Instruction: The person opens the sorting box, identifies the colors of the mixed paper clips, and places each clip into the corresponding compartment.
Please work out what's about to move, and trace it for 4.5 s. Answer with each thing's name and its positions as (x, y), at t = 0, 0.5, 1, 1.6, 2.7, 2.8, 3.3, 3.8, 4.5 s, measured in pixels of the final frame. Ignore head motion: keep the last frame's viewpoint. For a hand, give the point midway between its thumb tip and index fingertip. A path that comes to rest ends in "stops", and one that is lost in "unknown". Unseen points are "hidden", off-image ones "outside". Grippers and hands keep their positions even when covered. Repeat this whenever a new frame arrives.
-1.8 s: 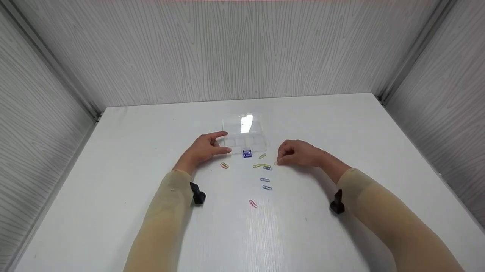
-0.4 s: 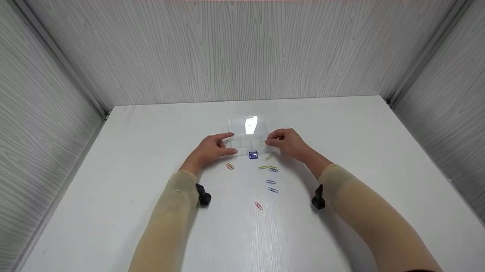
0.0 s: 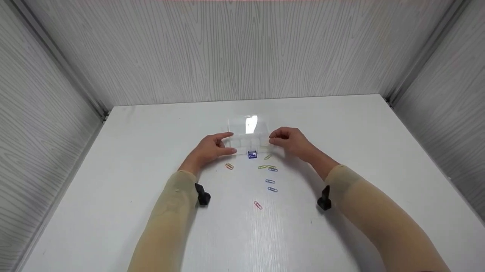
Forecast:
right hand: (266, 137) (271, 150) (268, 154) (266, 155) (266, 156) (266, 156) (267, 156) (266, 158) (268, 153)

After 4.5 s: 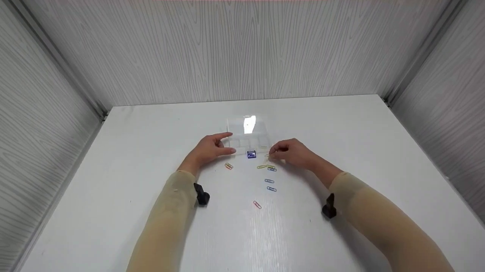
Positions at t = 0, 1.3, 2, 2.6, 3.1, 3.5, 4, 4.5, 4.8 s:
yellow paper clip: (269, 158) (264, 145) hidden hidden hidden hidden hidden hidden hidden
right hand: (267, 153) (264, 137) (268, 152) (266, 160) stops

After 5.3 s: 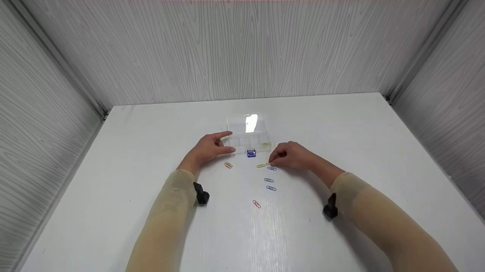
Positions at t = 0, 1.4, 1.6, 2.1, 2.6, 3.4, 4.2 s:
yellow paper clip: (268, 164) (270, 159) (269, 154) (263, 144) (258, 140) (257, 142) hidden
right hand: (267, 160) (267, 153) (267, 150) (262, 141) (257, 136) (255, 135) (259, 155)

